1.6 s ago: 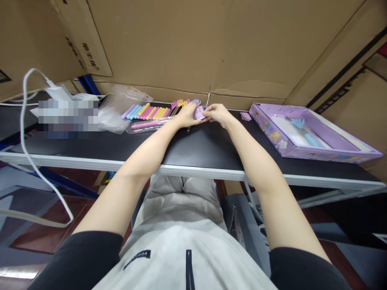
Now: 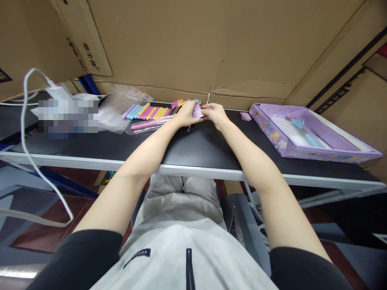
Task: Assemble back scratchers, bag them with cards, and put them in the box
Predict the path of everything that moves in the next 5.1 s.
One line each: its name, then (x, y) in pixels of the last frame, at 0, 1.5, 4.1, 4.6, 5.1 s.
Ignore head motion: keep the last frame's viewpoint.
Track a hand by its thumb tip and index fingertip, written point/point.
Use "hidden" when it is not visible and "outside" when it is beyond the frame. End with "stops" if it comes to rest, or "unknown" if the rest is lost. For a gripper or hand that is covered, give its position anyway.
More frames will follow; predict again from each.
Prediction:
clear bag with purple card and pink back scratcher: (164, 122) (171, 88) (332, 138) (308, 133) (297, 131)
left hand: (201, 121)/(201, 106) (172, 83)/(167, 79) (100, 119)/(90, 100) (126, 85)/(123, 81) (167, 96)/(168, 95)
right hand: (200, 113)/(200, 109) (191, 104)/(195, 102) (336, 141)/(336, 141) (302, 126)/(319, 136) (239, 113)/(242, 109)

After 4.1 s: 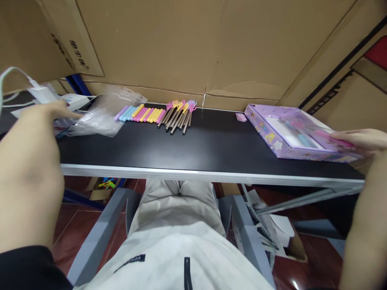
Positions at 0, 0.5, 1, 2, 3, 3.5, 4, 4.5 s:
clear bag with purple card and pink back scratcher: (327, 139) (303, 134) (294, 133) stops
pink handle sleeve: (161, 116) (161, 116) (161, 116) hidden (161, 114) (161, 114) (161, 110) (171, 108)
left hand: (88, 121)/(78, 101) (115, 85)/(113, 81) (160, 97)/(162, 95) (173, 119)/(174, 123) (159, 118)/(159, 119) (164, 117)/(159, 118) (162, 111)/(158, 115) (164, 111)/(165, 111)
right hand: (329, 142)/(330, 142) (297, 127)/(313, 137) (235, 114)/(238, 110) (194, 126)/(188, 119) (188, 124)/(183, 126) (189, 125)/(183, 127) (188, 125)/(182, 128) (190, 121)/(182, 123)

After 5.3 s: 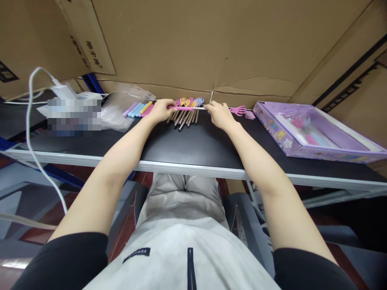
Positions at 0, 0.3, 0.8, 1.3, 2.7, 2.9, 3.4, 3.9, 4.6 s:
telescopic metal rod with pink claw: (216, 110) (216, 110) (216, 111) (214, 113) (213, 114) (212, 112) (207, 107) (205, 109) (204, 109)
pink handle sleeve: (181, 108) (180, 107) (180, 104) (180, 104) (179, 106) (180, 104) (171, 103) (169, 106) (173, 107)
left hand: (176, 109)/(176, 109) (175, 108)/(176, 108) (178, 105)/(177, 105) (178, 105)/(177, 105) (178, 107)/(179, 107) (175, 105)/(177, 104) (165, 87)/(164, 100) (162, 92)/(163, 103) (162, 98)/(166, 105)
right hand: (211, 111)/(202, 109) (208, 111)/(201, 108) (205, 111)/(199, 111) (201, 113)/(199, 115) (200, 114)/(196, 114) (204, 112)/(200, 112) (208, 109)/(208, 110) (208, 111)/(209, 116) (204, 110)/(206, 115)

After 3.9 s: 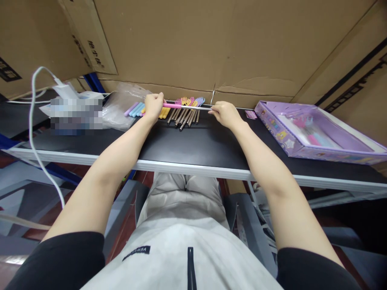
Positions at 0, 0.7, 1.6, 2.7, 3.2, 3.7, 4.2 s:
pink handle sleeve: (171, 106) (174, 107) (182, 109) (204, 119) (208, 123) stops
left hand: (163, 91)/(165, 102) (164, 97)/(168, 105) (174, 101)/(172, 109) (191, 111)/(190, 115) (181, 116)/(180, 112) stops
right hand: (209, 111)/(210, 116) (205, 109)/(207, 115) (203, 110)/(204, 114) (211, 115)/(204, 117) (211, 118)/(203, 116) stops

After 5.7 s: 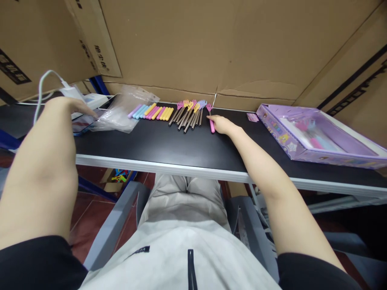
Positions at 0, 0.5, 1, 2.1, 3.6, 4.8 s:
telescopic metal rod with pink claw: (210, 112) (210, 112) (210, 112) (221, 117) (212, 106) (214, 101)
pink handle sleeve: (212, 126) (212, 126) (212, 126) (203, 125) (191, 114) (191, 111)
right hand: (213, 123)/(206, 117) (213, 123)/(206, 117) (213, 124)/(206, 117) (216, 123)/(209, 121) (210, 98)/(209, 106) (212, 93)/(213, 99)

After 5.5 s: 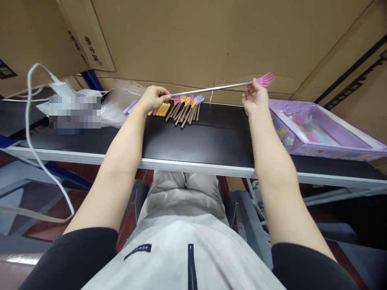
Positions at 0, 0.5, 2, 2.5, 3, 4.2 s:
telescopic metal rod with pink claw: (223, 87) (224, 89) (216, 84) (217, 88) (210, 87) (216, 84)
right hand: (251, 66)/(250, 85) (266, 69)/(258, 87) (242, 66)/(235, 82) (258, 76)/(252, 84) (228, 75)/(221, 87) (250, 73)/(244, 80)

